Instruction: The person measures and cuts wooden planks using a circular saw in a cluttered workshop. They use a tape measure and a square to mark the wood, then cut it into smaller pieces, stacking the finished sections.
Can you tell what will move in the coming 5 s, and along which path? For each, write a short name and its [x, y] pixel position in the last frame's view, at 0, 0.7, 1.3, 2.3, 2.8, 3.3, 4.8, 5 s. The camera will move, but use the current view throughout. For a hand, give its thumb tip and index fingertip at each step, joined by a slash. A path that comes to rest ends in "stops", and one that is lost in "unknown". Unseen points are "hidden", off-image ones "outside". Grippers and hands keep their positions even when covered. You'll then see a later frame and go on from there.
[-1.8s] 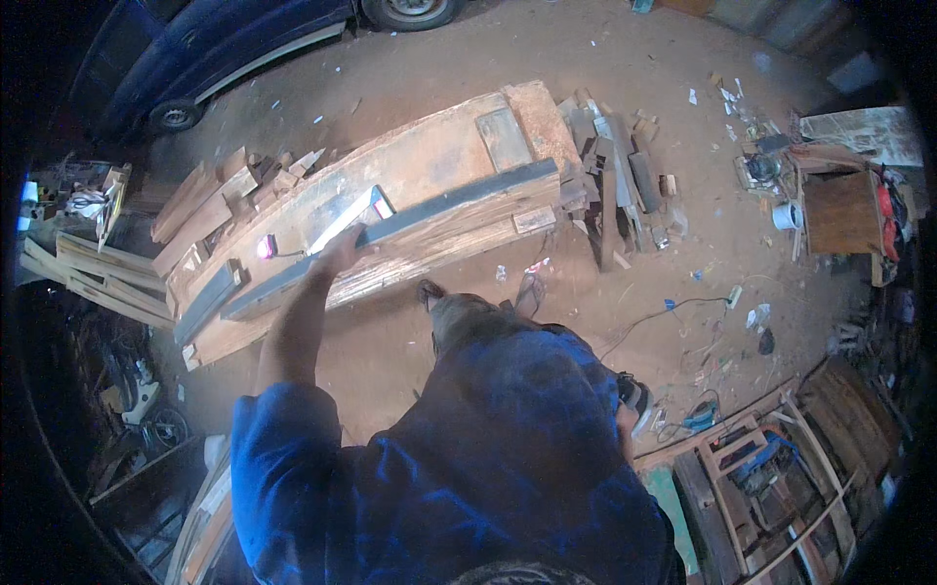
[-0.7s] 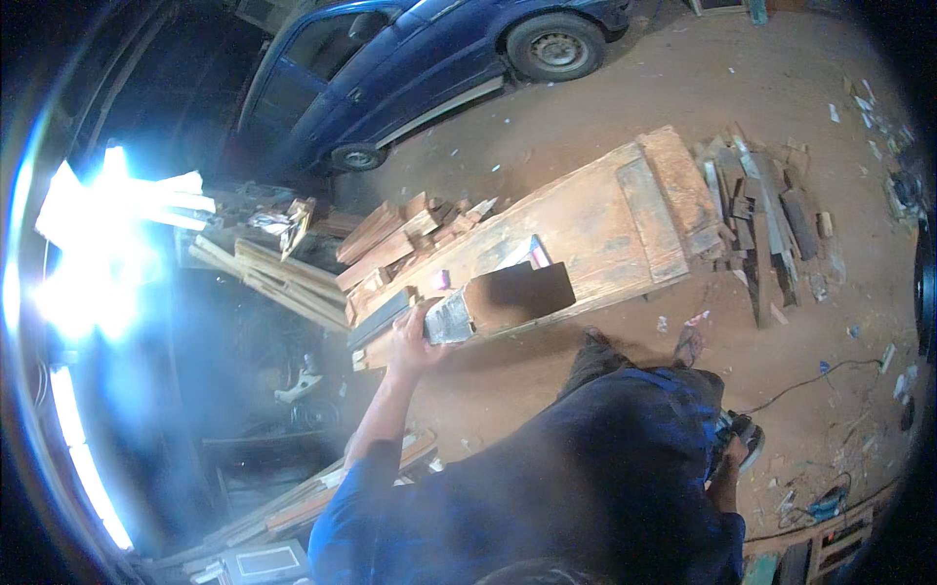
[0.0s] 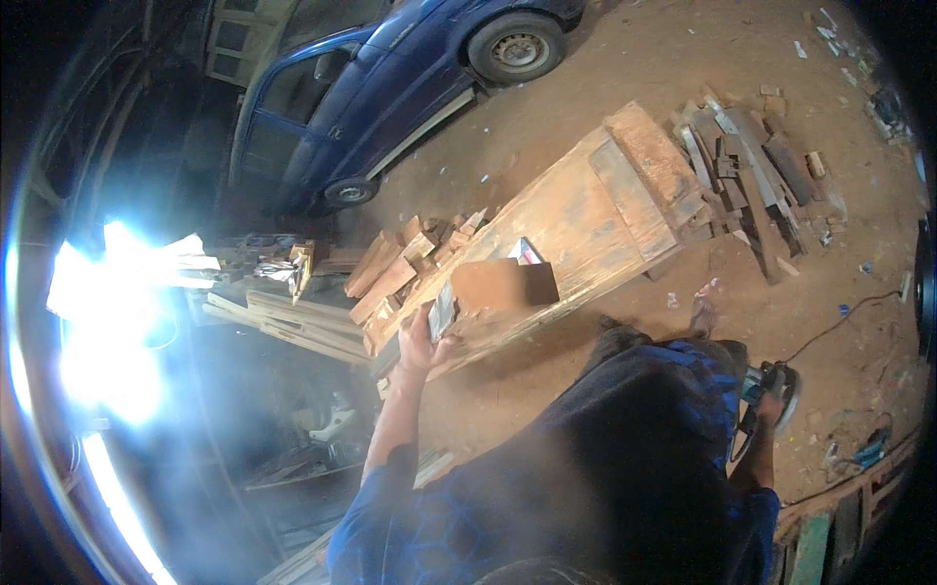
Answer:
long weathered wooden plank: [490, 288] [575, 267] [576, 265] [610, 290] stops
teal circular saw: [770, 395] [806, 406] hidden [783, 404] [716, 331] [483, 214] [491, 251] [491, 251]
pink and teal tape measure: [420, 312] [420, 312] [420, 312] [420, 312] [423, 307] [403, 306] [465, 190] [493, 170]
metal try square: [523, 252] [523, 252] [523, 252] [488, 286] [478, 288] stops
left hand: [460, 336]/[438, 298] [636, 233]/[617, 202] [560, 303]/[537, 261] [515, 264]/[511, 266] [459, 306]/[449, 315] [459, 297]/[459, 302] [549, 212]/[543, 205] [500, 226]/[511, 233]
right hand: [766, 390]/[770, 390] [775, 379]/[779, 373] [770, 384]/[775, 375] [764, 399]/[772, 389] [732, 338]/[745, 310] [501, 256]/[494, 246] [554, 219]/[556, 222] [592, 196]/[593, 200]

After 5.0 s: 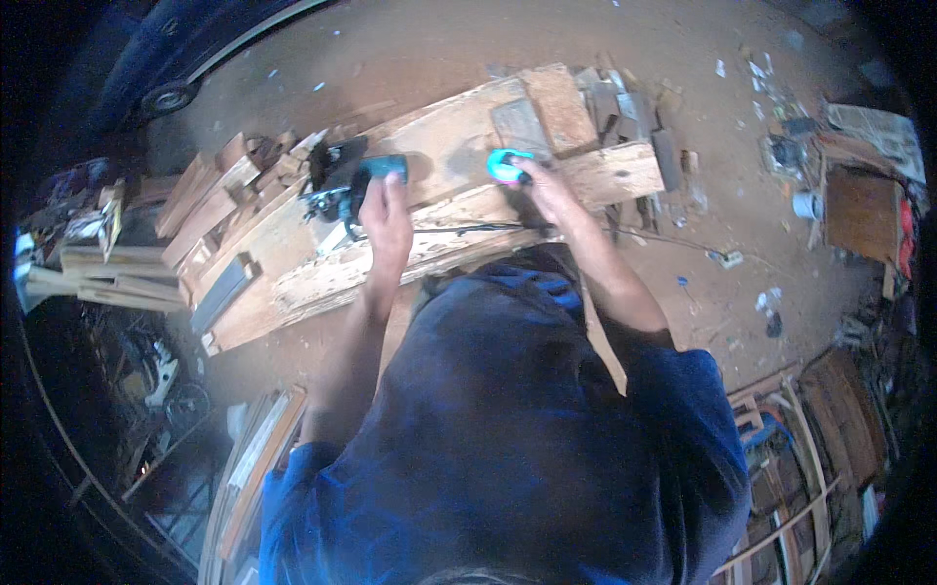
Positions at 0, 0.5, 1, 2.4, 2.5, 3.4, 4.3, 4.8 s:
pink and teal tape measure: [508, 165] [445, 236] [444, 241] [397, 274] [390, 269] [421, 251] [347, 274] [311, 283]
left hand: [392, 176]/[400, 182] [460, 244]/[437, 212] [466, 247]/[442, 220] [417, 265]/[397, 258] [410, 259]/[392, 252] [438, 250]/[433, 241] [365, 269]/[363, 264] [337, 272]/[336, 271]
right hand: [513, 157]/[508, 158] [443, 219]/[444, 217] [442, 222]/[439, 226] [455, 239]/[445, 241] [453, 239]/[442, 243] [529, 154]/[525, 158] [510, 302]/[517, 295] [377, 329]/[378, 320]

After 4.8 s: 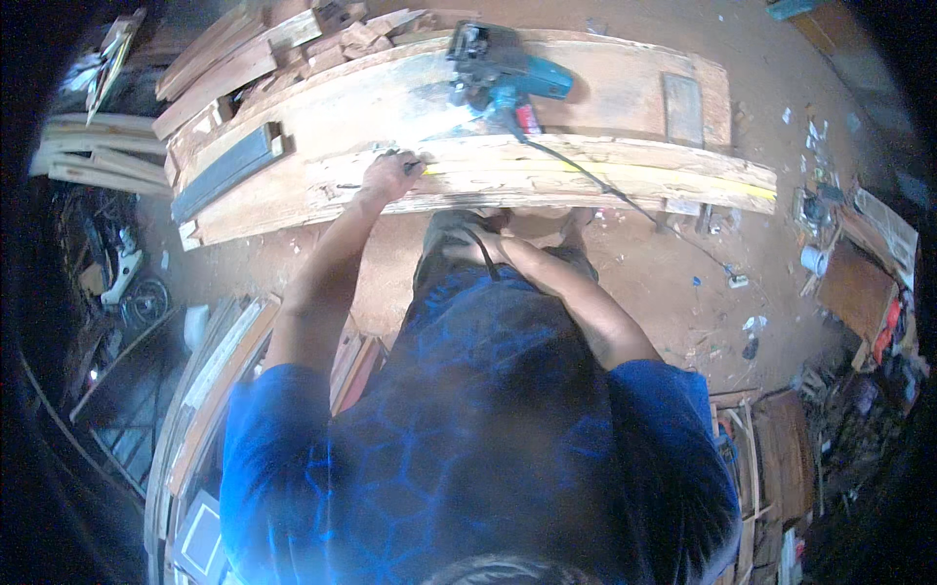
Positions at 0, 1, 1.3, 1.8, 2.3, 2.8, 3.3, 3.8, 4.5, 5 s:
pink and teal tape measure: [411, 168] [365, 182] [363, 190] [366, 190] [363, 191] [348, 188] [361, 182] [390, 169] [393, 180] [390, 181]
black marker pen: hidden hidden hidden hidden hidden hidden [743, 221] [678, 192] [656, 156] [655, 156]
left hand: [423, 166]/[416, 164] [362, 182]/[361, 178] [353, 186]/[358, 182] [362, 190]/[369, 183] [360, 190]/[362, 185] [349, 190]/[350, 185] [367, 185]/[360, 178] [397, 173]/[387, 165] [400, 182]/[391, 176] [399, 182]/[388, 176]
right hand: [459, 247]/[453, 237] [360, 111]/[365, 106] [190, 80]/[202, 73] [116, 56]/[119, 50] [143, 20]/[142, 14] outside [715, 197]/[710, 193] [650, 181]/[654, 177] [624, 156]/[634, 165] [623, 161]/[634, 168]

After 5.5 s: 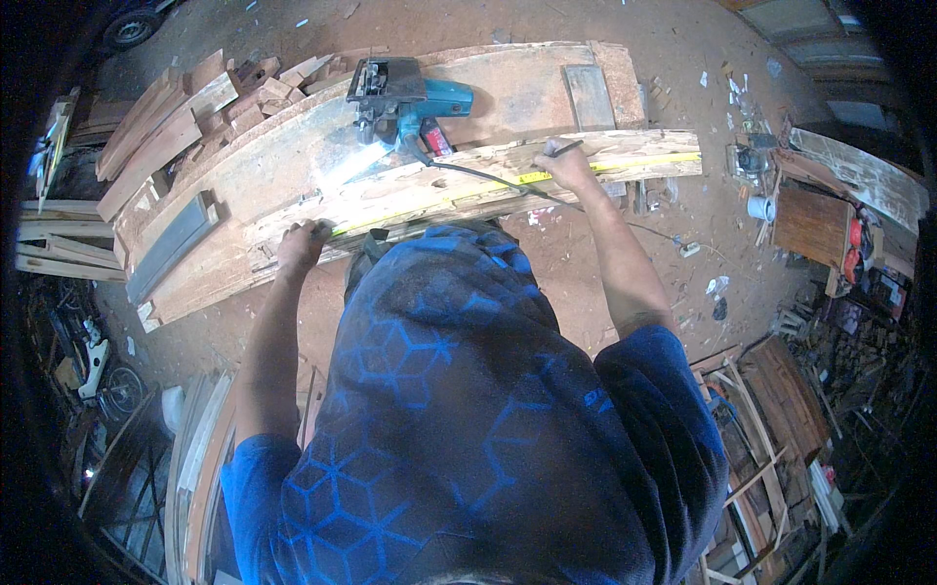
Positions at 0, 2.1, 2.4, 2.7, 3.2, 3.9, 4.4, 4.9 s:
pink and teal tape measure: [322, 231] [362, 240] [361, 220] [377, 219] [369, 219] [351, 227] [332, 236] [377, 187]
left hand: [329, 233]/[316, 229] [370, 238]/[360, 236] [369, 218]/[356, 216] [385, 220]/[379, 214] [382, 223]/[378, 219] [362, 228]/[357, 223] [341, 238]/[338, 232] [387, 193]/[382, 188]

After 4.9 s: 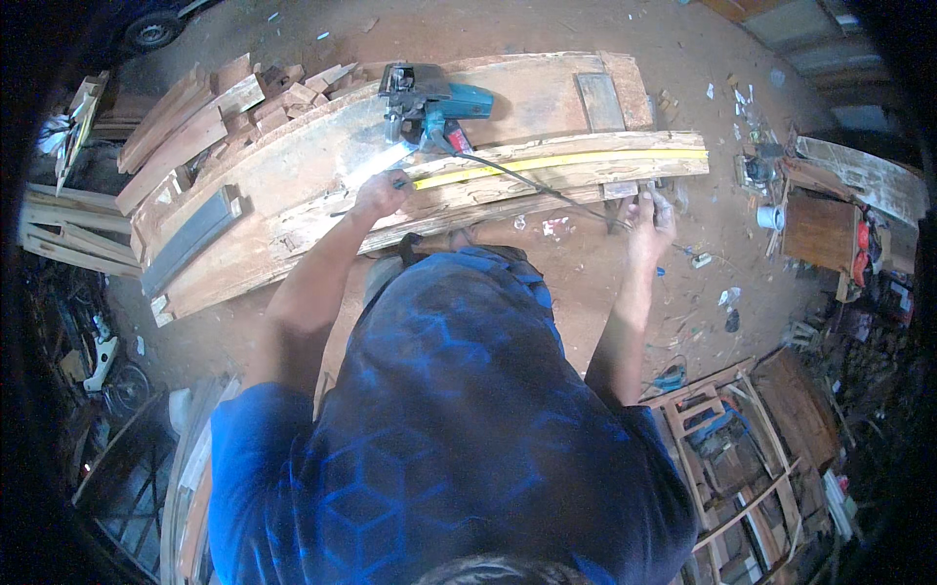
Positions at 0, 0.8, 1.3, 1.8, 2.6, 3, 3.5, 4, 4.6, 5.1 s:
pink and teal tape measure: [401, 184] [405, 206] [406, 205] [402, 198] [403, 206] stops
black marker pen: hidden hidden hidden hidden [619, 185] [606, 179] [604, 177] [603, 178] [591, 180] [583, 179]
left hand: [411, 189]/[406, 186] [413, 207]/[401, 203] [413, 206]/[405, 201] [412, 199]/[403, 195] [410, 209]/[399, 205] stops
right hand: [646, 194]/[646, 191] [714, 180]/[714, 169] unknown

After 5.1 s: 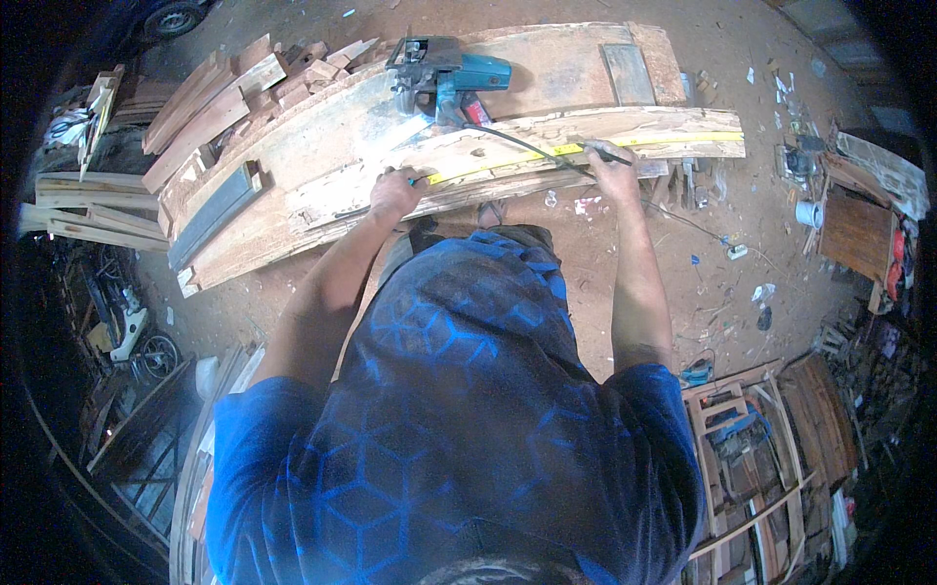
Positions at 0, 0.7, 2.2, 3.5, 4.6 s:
long weathered wooden plank: [517, 152] [517, 152] [517, 152] [524, 170] [592, 134]
teal circular saw: [444, 78] [444, 78] [444, 78] [603, 292] [742, 277]
pink and teal tape measure: [416, 181] [415, 182] [362, 194] [313, 168] [313, 168]
left hand: [426, 184]/[417, 179] [426, 185]/[417, 180] [374, 198]/[380, 189] [370, 154]/[358, 129] [615, 172]/[618, 110]
right hand: [589, 152]/[589, 146] [584, 150]/[585, 145] [451, 147]/[466, 76] [624, 315]/[628, 313] [735, 300]/[734, 299]

